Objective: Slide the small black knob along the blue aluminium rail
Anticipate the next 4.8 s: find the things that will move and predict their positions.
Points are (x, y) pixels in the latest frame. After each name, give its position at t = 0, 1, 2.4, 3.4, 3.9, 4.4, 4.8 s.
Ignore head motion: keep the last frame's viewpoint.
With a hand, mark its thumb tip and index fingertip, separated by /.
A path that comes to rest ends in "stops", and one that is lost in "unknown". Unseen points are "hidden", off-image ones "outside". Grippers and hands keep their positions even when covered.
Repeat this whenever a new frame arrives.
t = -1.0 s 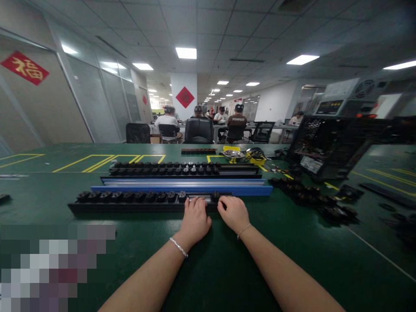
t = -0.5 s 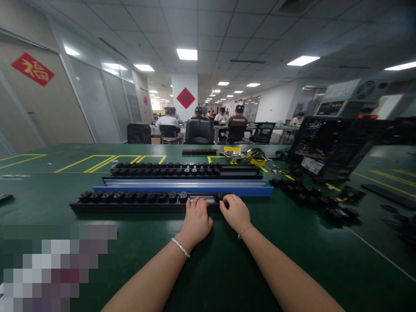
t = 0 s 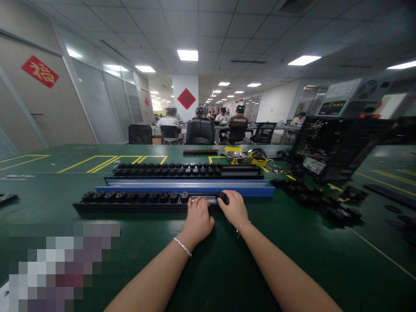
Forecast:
small black knob: (224, 198) (228, 198) (236, 196) hidden hidden hidden hidden
left hand: (209, 217)/(211, 206) (208, 216)/(210, 207) (207, 215)/(210, 207) (207, 216)/(210, 207) (207, 215)/(210, 207) (201, 207)/(197, 195) (201, 210)/(200, 198)
right hand: (220, 199)/(221, 193) (225, 198)/(224, 194) (233, 198)/(233, 193) (304, 205)/(312, 202) (315, 212)/(320, 205) (244, 198)/(240, 188) (228, 209)/(224, 202)

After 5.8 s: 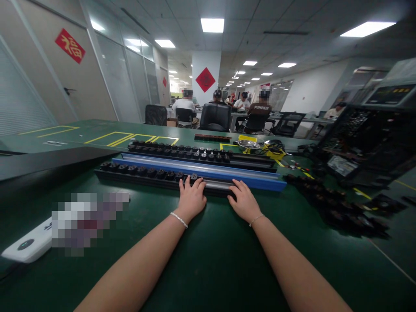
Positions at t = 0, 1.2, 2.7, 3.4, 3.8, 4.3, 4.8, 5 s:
small black knob: (194, 179) (195, 179) (201, 178) (203, 179) (206, 179) (207, 181) stops
right hand: (230, 196)/(227, 189) (235, 195)/(234, 189) (234, 193)/(231, 189) (234, 194)/(231, 189) (233, 195)/(230, 187) (224, 199)/(221, 186) (221, 201)/(216, 186) (221, 201)/(215, 186)

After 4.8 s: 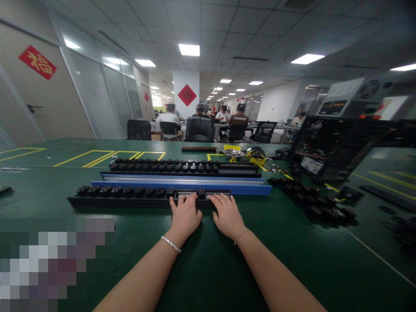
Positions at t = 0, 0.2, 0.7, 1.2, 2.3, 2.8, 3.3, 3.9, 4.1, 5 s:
small black knob: (202, 193) (203, 193) (203, 193) (205, 193) (209, 194) (211, 194) (213, 194) (214, 194) (215, 193) (222, 194)
right hand: (215, 213)/(209, 197) (215, 213)/(207, 198) (214, 212)/(207, 199) (214, 212)/(208, 199) (217, 209)/(211, 199) (220, 208)/(213, 198) (222, 207)/(215, 198) (223, 206)/(217, 198) (224, 206)/(218, 198) (230, 204)/(225, 198)

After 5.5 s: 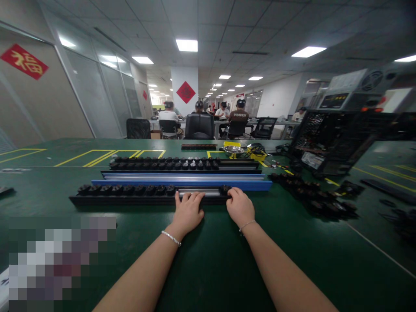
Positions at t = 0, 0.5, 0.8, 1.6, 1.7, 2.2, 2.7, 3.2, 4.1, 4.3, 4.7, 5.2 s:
small black knob: (226, 190) (226, 191) (228, 189) (235, 189) (236, 189) (241, 189) hidden hidden hidden hidden hidden hidden
left hand: (200, 209)/(205, 194) (201, 209)/(205, 194) (201, 210)/(205, 195) (201, 209)/(205, 194) (201, 209)/(205, 194) (200, 209)/(205, 194) (200, 209)/(205, 195) (200, 209)/(205, 194) (183, 197)/(176, 187) (184, 198)/(178, 188) (185, 197)/(179, 190) (187, 199)/(182, 191)
right hand: (232, 199)/(227, 196) (226, 196)/(226, 185) (222, 199)/(221, 190) (230, 194)/(227, 190) (231, 193)/(227, 190) (236, 192)/(233, 190) (278, 194)/(273, 192) (286, 200)/(286, 199) (233, 195)/(232, 183) (223, 203)/(221, 190) (223, 204)/(220, 193) (223, 204)/(220, 194)

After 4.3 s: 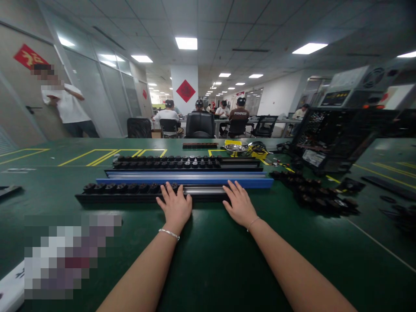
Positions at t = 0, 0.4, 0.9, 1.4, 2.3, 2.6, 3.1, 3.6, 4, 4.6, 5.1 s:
small black knob: (174, 187) (177, 187) (178, 187) (180, 186) (184, 186) (186, 186) (188, 187) (190, 186) (191, 186) (192, 188) (195, 187)
left hand: (188, 195)/(181, 186) (188, 195)/(182, 188) (190, 197)/(185, 189) (190, 196)/(186, 189) (193, 198)/(191, 190) (193, 198)/(192, 190) (195, 199)/(194, 190) (196, 199)/(197, 191) (196, 199)/(197, 191) (189, 200)/(189, 190) (190, 201)/(191, 192)

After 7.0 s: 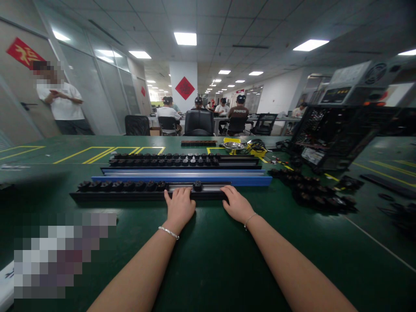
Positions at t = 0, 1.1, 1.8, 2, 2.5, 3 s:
small black knob: (198, 185) (203, 185) (204, 186) (204, 186) (206, 186) (208, 186)
right hand: (225, 200)/(220, 189) (225, 200)/(220, 189) (219, 202)/(212, 188) (217, 203)/(209, 189) (217, 202)/(209, 191) (219, 200)/(211, 190)

